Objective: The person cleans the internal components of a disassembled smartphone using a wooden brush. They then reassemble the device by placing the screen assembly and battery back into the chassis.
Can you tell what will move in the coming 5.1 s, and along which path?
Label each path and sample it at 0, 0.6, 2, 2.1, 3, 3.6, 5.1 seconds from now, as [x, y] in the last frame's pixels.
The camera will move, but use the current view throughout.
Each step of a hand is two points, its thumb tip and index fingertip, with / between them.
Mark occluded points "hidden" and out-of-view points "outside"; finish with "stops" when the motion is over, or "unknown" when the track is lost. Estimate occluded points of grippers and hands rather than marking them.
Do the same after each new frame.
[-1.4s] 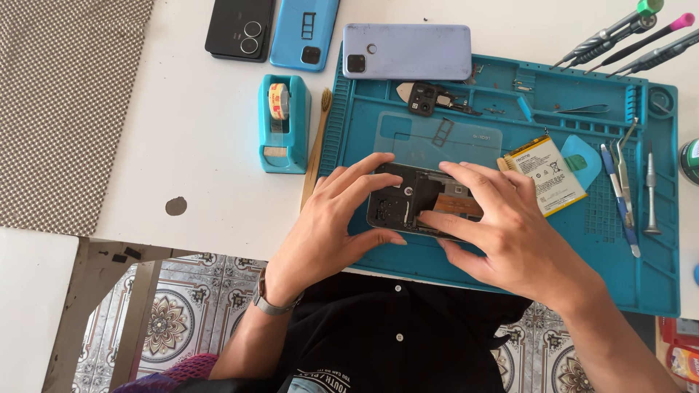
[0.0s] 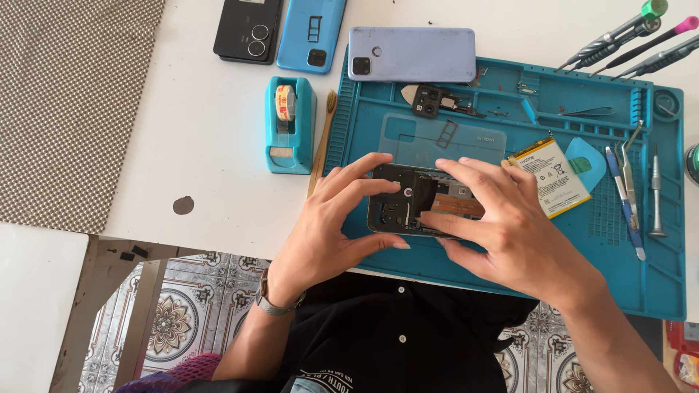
left hand: [403, 251]/[395, 187] [403, 250]/[396, 189] [403, 246]/[396, 186] [403, 246]/[396, 186] [404, 245]/[397, 187] [401, 240]/[394, 186] [399, 238]/[398, 167]
right hand: [440, 248]/[424, 222] [440, 247]/[423, 223] [449, 249]/[428, 225] [448, 248]/[430, 224] [449, 247]/[427, 224] [440, 243]/[428, 220] [467, 255]/[483, 179]

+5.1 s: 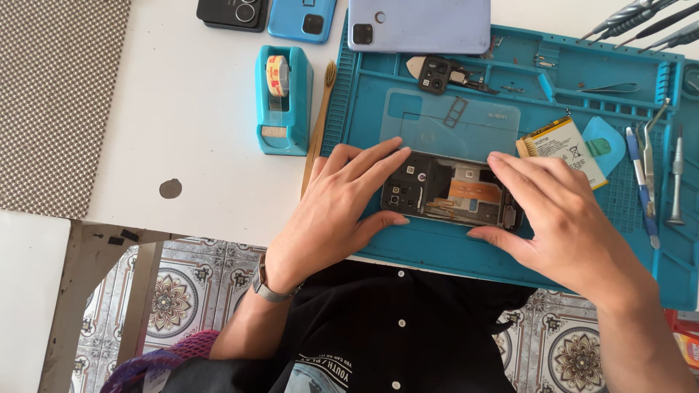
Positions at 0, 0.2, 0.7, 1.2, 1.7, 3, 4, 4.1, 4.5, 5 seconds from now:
opened smartphone body with circuit board: [452, 190] [452, 190] [452, 190] [455, 198] [464, 199] [453, 193] stops
black phone frame with pale green rim: [452, 190] [453, 191] [453, 191] [455, 194] [463, 196] [452, 194] [455, 200] [458, 204] [460, 208] [463, 212]
white phone battery with yellow edges: [566, 155] [566, 155] [566, 155] [566, 155] [566, 155] [566, 155] [571, 151] [560, 149] [487, 163] [477, 164]
left hand: [404, 225]/[404, 148] [402, 223]/[402, 147] [400, 220]/[406, 144] [402, 219]/[406, 142] [400, 218]/[405, 144] [414, 228]/[415, 139] [401, 229]/[432, 183] [402, 223]/[433, 192] [409, 232]/[423, 214] [396, 233]/[415, 219]
right hand: [475, 241]/[495, 161] [474, 243]/[492, 163] [472, 244]/[490, 166] [473, 248]/[484, 168] [510, 229]/[523, 175] [553, 197]/[602, 139] [589, 151]/[597, 142] [590, 146]/[588, 134] [510, 154]/[498, 141] [499, 149]/[483, 145]

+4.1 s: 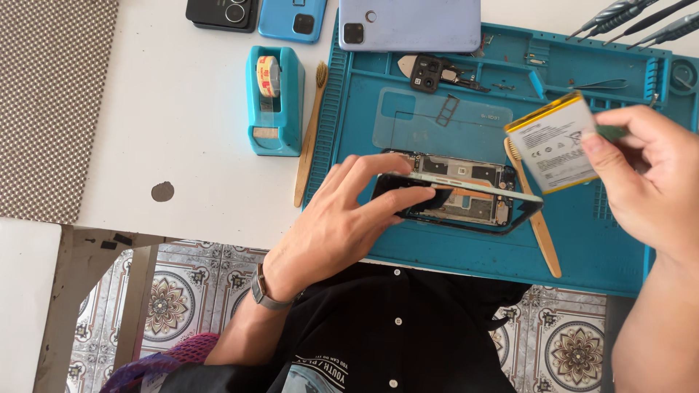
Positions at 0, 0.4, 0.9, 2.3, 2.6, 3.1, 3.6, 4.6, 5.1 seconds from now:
black phone frame with pale green rim: [454, 202] [457, 206] [460, 210] [464, 197] [465, 200] [466, 198] [467, 200] [456, 184] [444, 186]
white phone battery with yellow edges: [557, 144] [483, 160] [473, 163] [464, 169] [465, 170] [462, 181] [463, 186] [457, 189] [457, 189]
left hand: [399, 221]/[429, 190] [406, 231]/[420, 212] [393, 231]/[411, 218] [402, 224]/[408, 203] [405, 224]/[410, 205] [403, 222]/[409, 203] [403, 224]/[409, 206] [406, 228]/[411, 183] [418, 232]/[408, 148]
right hand: [587, 139]/[585, 127] [507, 149]/[494, 135] [496, 144]/[480, 140] [472, 181]/[464, 155] [467, 183]/[466, 156] [469, 196]/[455, 167] [466, 204]/[433, 164] [503, 245]/[488, 153] [481, 234]/[490, 158]

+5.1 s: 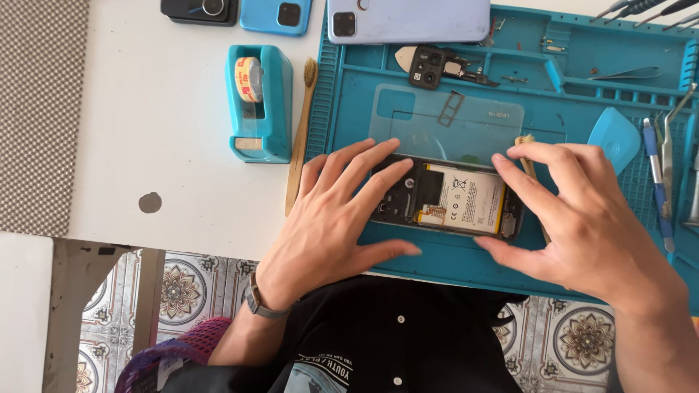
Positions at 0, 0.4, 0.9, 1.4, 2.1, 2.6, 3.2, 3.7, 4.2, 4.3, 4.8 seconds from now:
black phone frame with pale green rim: [446, 196] [446, 193] [445, 185] [448, 187] [449, 194] [453, 189] [454, 197] [457, 207] [455, 212] stops
left hand: [414, 251]/[404, 160] [411, 232]/[403, 159] [411, 229]/[406, 146] [412, 231]/[407, 149] [411, 233]/[411, 148] [414, 229]/[404, 147] [399, 236]/[411, 158] [388, 232]/[408, 187] [397, 246]/[406, 198] stops
right hand: [486, 243]/[499, 164] [481, 251]/[502, 170] [403, 259]/[410, 198] [452, 248]/[471, 172] [468, 252]/[485, 174] [474, 244]/[490, 172] [466, 250]/[484, 186] [473, 190]/[443, 165] [454, 199]/[422, 171] [452, 197]/[423, 169] [450, 202]/[417, 174]

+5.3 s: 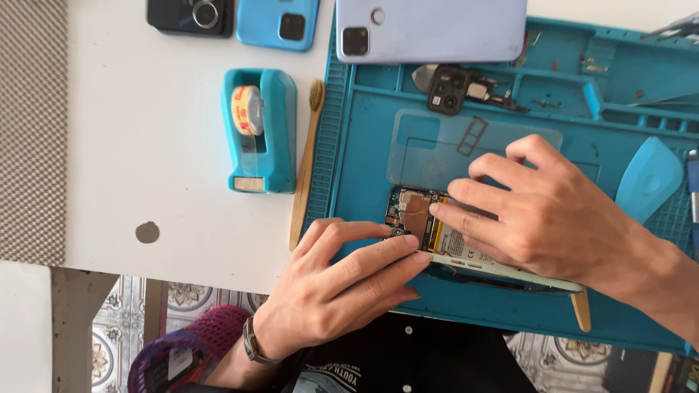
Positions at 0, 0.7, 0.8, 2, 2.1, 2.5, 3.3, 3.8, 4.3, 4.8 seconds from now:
black phone frame with pale green rim: [478, 271] [483, 274] [483, 271] [476, 265] [477, 264] [476, 270] [478, 271] [477, 270] [474, 272] [472, 249]
left hand: [411, 292]/[423, 252] [415, 298]/[426, 256] [416, 300]/[425, 255] [407, 293]/[425, 250] [408, 294]/[423, 249] [407, 297]/[425, 252] [408, 298]/[423, 252] [411, 301]/[424, 253] [410, 300]/[430, 242] [420, 286]/[437, 225]
right hand: [462, 235]/[441, 209] [468, 235]/[445, 213] [476, 251]/[437, 226] [567, 258]/[530, 252] [565, 255]/[534, 249] [546, 245]/[508, 241] [496, 257]/[500, 193] [504, 260]/[482, 242] [564, 179]/[531, 167] [505, 295]/[538, 222]

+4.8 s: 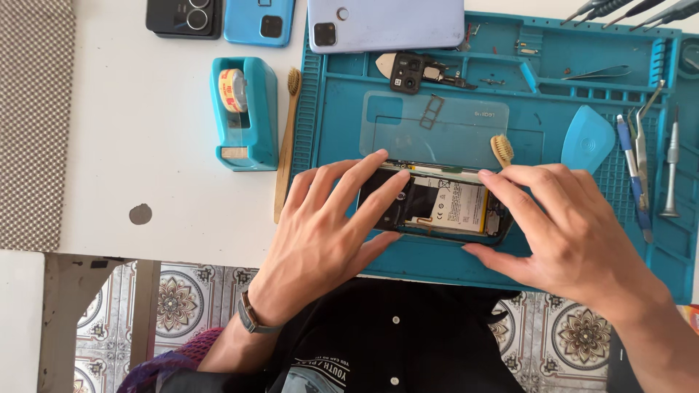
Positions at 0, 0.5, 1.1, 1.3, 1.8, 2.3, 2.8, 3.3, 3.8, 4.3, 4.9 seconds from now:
opened smartphone body with circuit board: [435, 203] [435, 203] [435, 203] [435, 203] [435, 203] [435, 203] [435, 203] [444, 200] [459, 192] [451, 177] [418, 177]
black phone frame with pale green rim: [437, 202] [436, 203] [436, 201] [437, 199] [437, 200] [438, 199] [437, 195] [443, 200] [459, 193] [451, 178] [419, 177]
white phone battery with yellow edges: [448, 204] [448, 204] [448, 204] [448, 204] [448, 204] [448, 204] [448, 204] [458, 203] [468, 195] [471, 180] [437, 189]
left hand: [394, 238]/[400, 171] [399, 240]/[396, 166] [397, 240]/[399, 170] [399, 237]/[402, 171] [400, 236]/[389, 164] [402, 235]/[391, 163] [401, 235]/[382, 147] [398, 238]/[395, 162] [402, 227]/[370, 130] [389, 221]/[328, 125] [405, 226]/[400, 193]
right hand: [475, 252]/[489, 175] [476, 249]/[486, 175] [464, 254]/[476, 189] [446, 241]/[483, 162] [457, 252]/[457, 184] [464, 249]/[463, 186] [465, 250]/[490, 154] [482, 251]/[487, 170] [532, 232]/[557, 158] [527, 218]/[545, 147] [510, 228]/[528, 161]

